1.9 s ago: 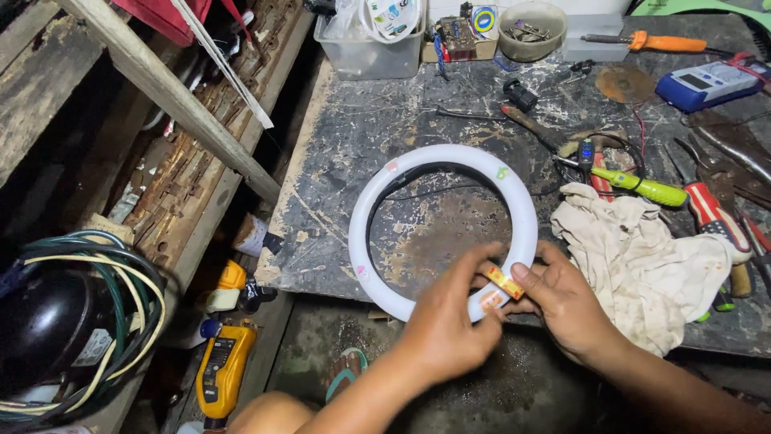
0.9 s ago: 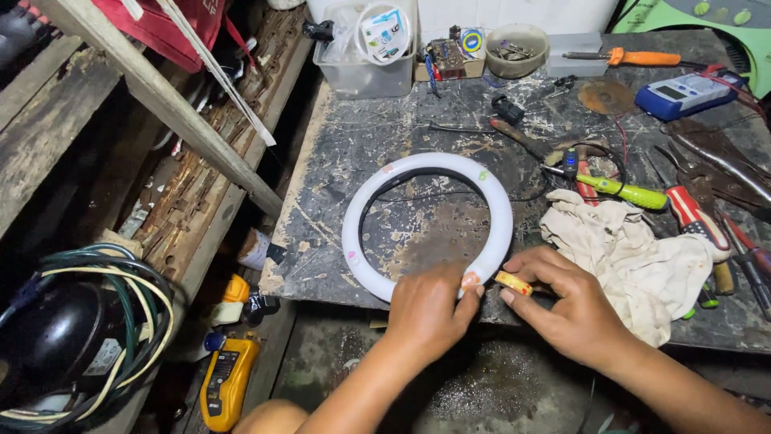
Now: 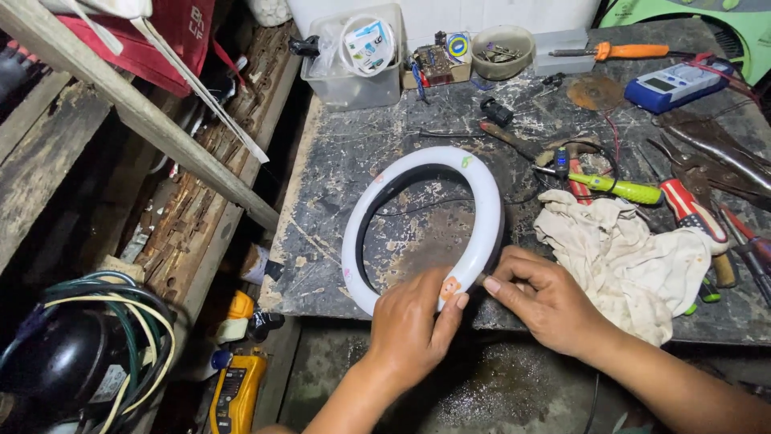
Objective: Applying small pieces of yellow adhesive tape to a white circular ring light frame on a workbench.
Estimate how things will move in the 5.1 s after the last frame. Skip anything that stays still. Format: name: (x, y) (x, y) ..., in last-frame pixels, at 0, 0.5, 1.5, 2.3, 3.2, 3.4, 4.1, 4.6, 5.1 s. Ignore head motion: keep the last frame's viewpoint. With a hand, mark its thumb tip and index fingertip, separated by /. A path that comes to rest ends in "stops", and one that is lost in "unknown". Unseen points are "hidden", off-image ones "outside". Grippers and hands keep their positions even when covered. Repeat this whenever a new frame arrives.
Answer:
white circular ring light: (423, 233) (428, 237) (433, 241) (424, 254) (423, 247) (418, 245) (419, 248) (423, 243) (422, 238)
small yellow tape roll: (485, 281) (460, 269) (464, 263) (504, 294) (498, 285) (496, 286) (506, 297) (503, 292) (500, 287)
left hand: (460, 296)/(454, 283) (446, 285)/(453, 304) (468, 264)/(471, 263) (521, 319)/(495, 261) (490, 299)/(484, 246) (480, 294)/(472, 279) (483, 308)/(463, 304) (479, 311)/(467, 289) (482, 297)/(476, 270)
right hand: (488, 282)/(496, 299) (482, 288)/(463, 269) (503, 274)/(503, 252) (502, 272)/(518, 244) (505, 292)/(506, 309) (505, 291)/(504, 313) (503, 283)/(511, 310) (471, 256)/(477, 282) (502, 279)/(502, 305)

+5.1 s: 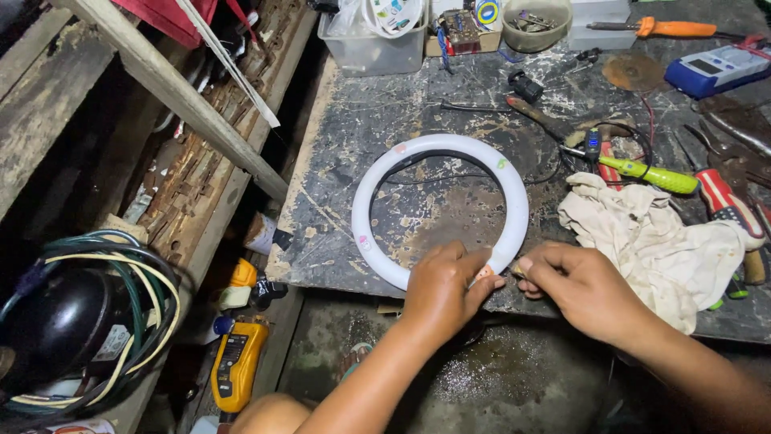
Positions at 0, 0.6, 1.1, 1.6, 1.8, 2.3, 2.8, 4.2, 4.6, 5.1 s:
white circular ring light: (440, 215) (459, 204) (460, 215) (452, 222) (462, 233) (448, 207) (438, 212) stops
small yellow tape roll: (519, 270) (516, 257) (527, 268) (563, 211) (574, 194) (548, 216) (510, 252) (509, 255) (506, 260) (507, 264)
left hand: (500, 279)/(494, 251) (501, 265)/(496, 229) (511, 268)/(484, 254) (465, 299)/(445, 276) (437, 271)/(431, 292) (380, 238)/(385, 246) (341, 250)/(375, 205) (489, 283)/(472, 264) (486, 267)/(491, 246) (503, 276)/(499, 248)
right hand: (522, 262)/(519, 288) (520, 261)/(523, 281) (519, 270)/(515, 277) (542, 237)/(544, 249) (591, 195)/(577, 204) (564, 214)/(543, 234) (514, 263)/(502, 265) (516, 266)/(513, 273) (510, 267)/(509, 276) (503, 286)/(503, 277)

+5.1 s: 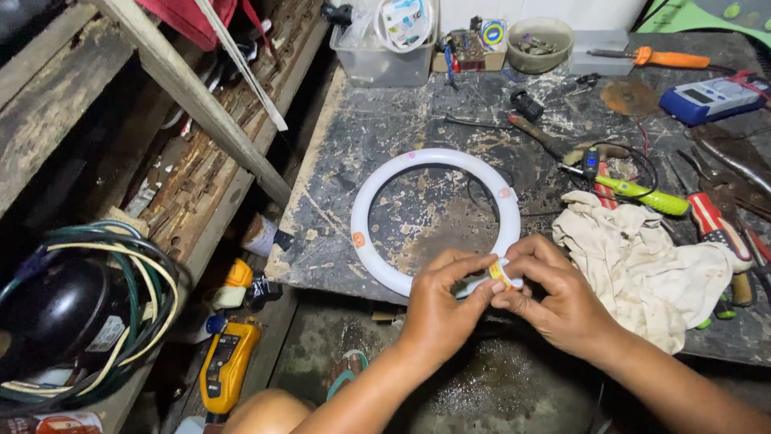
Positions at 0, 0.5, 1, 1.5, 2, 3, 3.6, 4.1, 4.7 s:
left hand: (498, 285)/(496, 258) (495, 276)/(495, 268) (467, 255)/(472, 254) (492, 273)/(503, 264) (494, 267)/(494, 273) (482, 266)/(483, 271) (489, 264)/(487, 270) (487, 270)/(486, 261) (484, 270)/(478, 232)
right hand: (497, 295)/(499, 286) (498, 296)/(493, 280) (503, 296)/(507, 295) (509, 301)/(501, 287) (504, 305)/(497, 293) (503, 303)/(499, 292) (513, 298)/(506, 292) (511, 302)/(504, 295) (506, 305)/(500, 300)

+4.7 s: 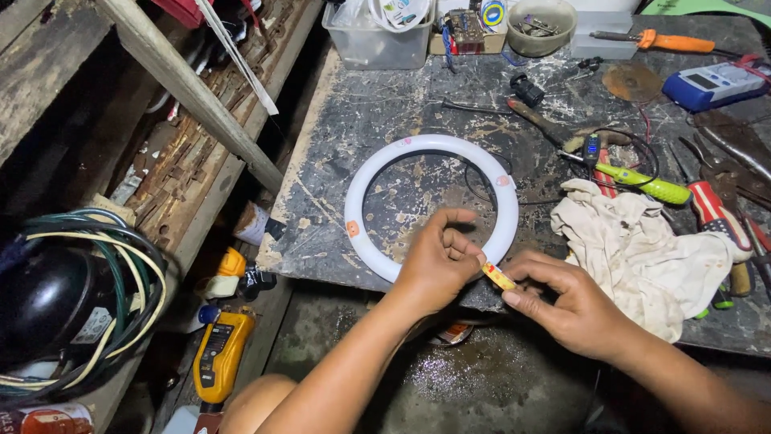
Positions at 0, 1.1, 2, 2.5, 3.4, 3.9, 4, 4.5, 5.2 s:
small yellow tape roll: (499, 277) (495, 285) (504, 273) (502, 274) (503, 269) (507, 281) (508, 286) (513, 269) hidden
left hand: (482, 260)/(476, 221) (466, 259)/(466, 222) (473, 254)/(466, 220) (473, 258)/(469, 227) (483, 269)/(468, 264) (483, 267)/(474, 277) (482, 276)/(478, 282) (497, 266)/(496, 277) (494, 275)/(491, 288)
right hand: (504, 296)/(498, 291) (494, 294)/(507, 312) (506, 281)/(511, 297) (504, 281)/(509, 297) (507, 280)/(512, 296) (508, 293)/(525, 304) (506, 298)/(521, 309) (521, 271)/(522, 291) (509, 280)/(506, 294)

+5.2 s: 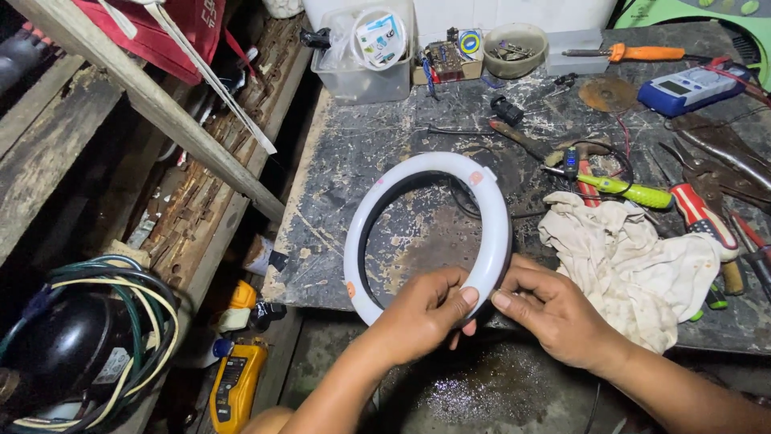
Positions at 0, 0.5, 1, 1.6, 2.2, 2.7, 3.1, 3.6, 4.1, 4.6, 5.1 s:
white circular ring light: (428, 242) (426, 255) (419, 259) (429, 260) (427, 256) (422, 264) (421, 265) (421, 250) (422, 244) (425, 241) (400, 236)
small yellow tape roll: hidden hidden hidden (463, 284) (471, 281) (472, 290) (491, 294) (506, 298) (493, 305) (499, 299) (505, 294)
left hand: (478, 294)/(478, 306) (467, 286)/(470, 275) (475, 289)/(481, 289) (487, 287)/(467, 285) (469, 263)/(462, 274) (496, 298)/(476, 279) (492, 323)/(479, 249) (474, 309)/(499, 264) (475, 302)/(451, 304) (478, 309)/(450, 306) (462, 301)/(440, 273)
right hand: (494, 297)/(493, 311) (491, 304)/(467, 286) (490, 303)/(469, 290) (495, 296)/(494, 274) (501, 293)/(504, 266) (493, 296)/(496, 275) (503, 286)/(512, 265) (501, 313)/(505, 313) (495, 298)/(498, 318) (485, 307)/(507, 328) (522, 286)/(504, 293)

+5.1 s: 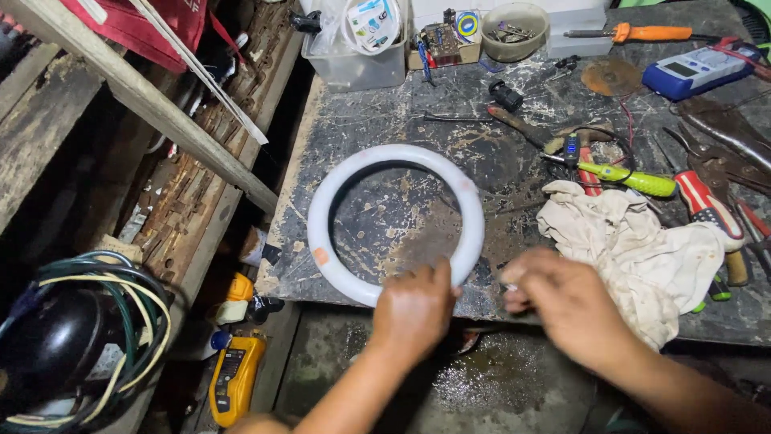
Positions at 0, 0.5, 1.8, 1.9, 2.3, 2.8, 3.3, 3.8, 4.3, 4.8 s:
small yellow tape roll: (502, 284) (508, 277) (489, 277) (494, 278) (490, 286) (488, 288) (488, 299) (490, 299) (493, 270) (492, 274)
left hand: (458, 291)/(436, 262) (447, 284)/(435, 255) (456, 308)/(444, 283) (457, 308)/(446, 282) (452, 307)/(447, 271) (472, 288)/(477, 268) (477, 296)/(472, 294) (474, 293)/(473, 296) (480, 262)/(481, 261) (476, 262)/(472, 267)
right hand: (519, 275)/(501, 283) (515, 286)/(507, 295) (494, 286)/(489, 289) (496, 292)/(488, 288) (490, 309)/(482, 297) (485, 311)/(476, 300) (485, 323)/(477, 312) (489, 326)/(480, 316) (490, 296)/(482, 281) (490, 300)/(482, 283)

